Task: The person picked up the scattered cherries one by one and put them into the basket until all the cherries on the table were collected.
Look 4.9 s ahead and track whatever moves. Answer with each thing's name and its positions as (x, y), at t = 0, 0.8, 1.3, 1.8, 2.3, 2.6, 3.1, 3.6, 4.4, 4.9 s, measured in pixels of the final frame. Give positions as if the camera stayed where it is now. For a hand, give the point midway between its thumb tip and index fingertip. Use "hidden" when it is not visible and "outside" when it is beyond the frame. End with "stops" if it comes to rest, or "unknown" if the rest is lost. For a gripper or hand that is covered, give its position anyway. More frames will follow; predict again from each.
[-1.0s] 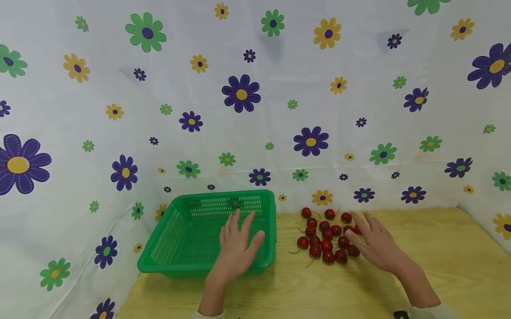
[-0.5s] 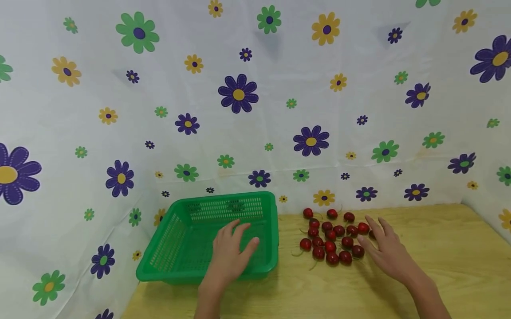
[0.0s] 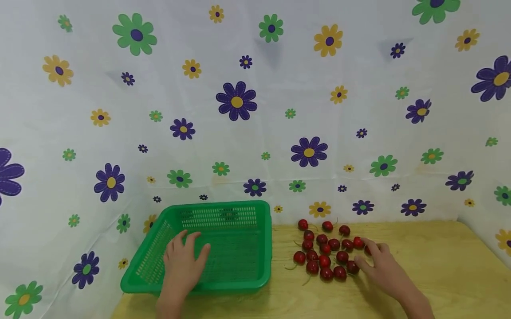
dark red cherry: (352, 267) (352, 267) (352, 267) hidden hidden hidden hidden hidden (341, 259) (312, 248)
left hand: (201, 233) (182, 235) (177, 238) (172, 243) (169, 243) (166, 246) (159, 250) (162, 251) (166, 249) (152, 248)
right hand: (343, 243) (335, 258) (336, 259) (329, 262) (336, 270) (338, 271) (342, 268) (335, 253) (331, 247) (306, 232)

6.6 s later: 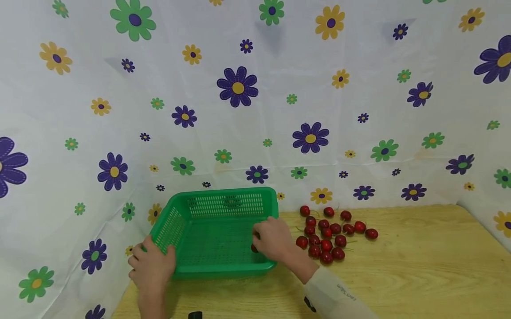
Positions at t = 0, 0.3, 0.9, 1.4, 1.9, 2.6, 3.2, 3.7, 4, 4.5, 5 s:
dark red cherry: (255, 247) (255, 249) (260, 257) stops
right hand: (247, 232) (247, 234) (247, 233) (247, 232) (247, 226) (267, 226) (302, 221) (323, 217) (329, 221) (342, 225) (333, 228)

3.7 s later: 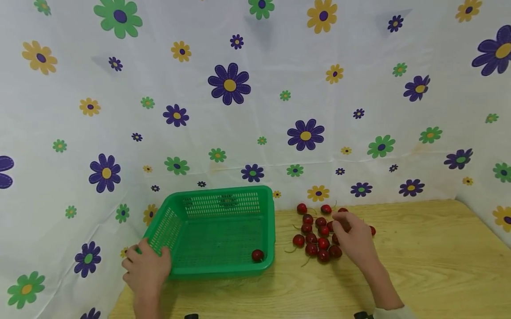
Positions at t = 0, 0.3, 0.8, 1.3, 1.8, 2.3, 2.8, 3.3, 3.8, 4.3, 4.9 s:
red cherry: (324, 230) (324, 230) (324, 230) (324, 230) (324, 230) (324, 230) (324, 230) (332, 239) (349, 248) stops
dark red cherry: (336, 239) (336, 239) (336, 239) (336, 239) (336, 239) (336, 239) (336, 239) (343, 245) (357, 256) (368, 269) (368, 269)
right hand: (320, 215) (326, 219) (339, 223) (329, 226) (327, 227) (326, 227) (325, 229) (332, 227) stops

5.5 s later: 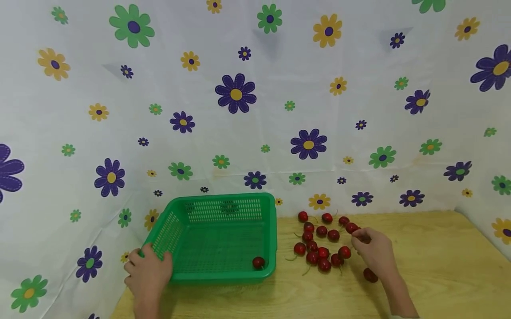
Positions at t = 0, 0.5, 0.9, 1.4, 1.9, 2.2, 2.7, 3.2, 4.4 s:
red cherry: (352, 229) (346, 224) (339, 225) (326, 218) (284, 203) (260, 196) (234, 215) (238, 238) (243, 247)
red cherry: (345, 253) (348, 252) (349, 252) (339, 244) (300, 223) (275, 213) (250, 234) (257, 251) hidden
right hand: (339, 232) (339, 228) (335, 227) (323, 219) (283, 203) (261, 196) (237, 213) (237, 231) (237, 230)

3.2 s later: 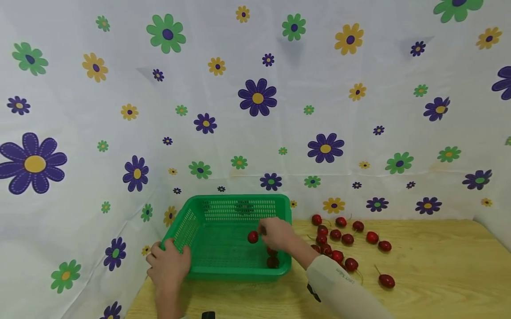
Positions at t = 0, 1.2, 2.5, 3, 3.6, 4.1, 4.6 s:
red cherry: (253, 237) (258, 246) (256, 241) stops
right hand: (253, 230) (253, 229) (292, 228) (321, 228) (353, 234) (365, 238) (367, 246)

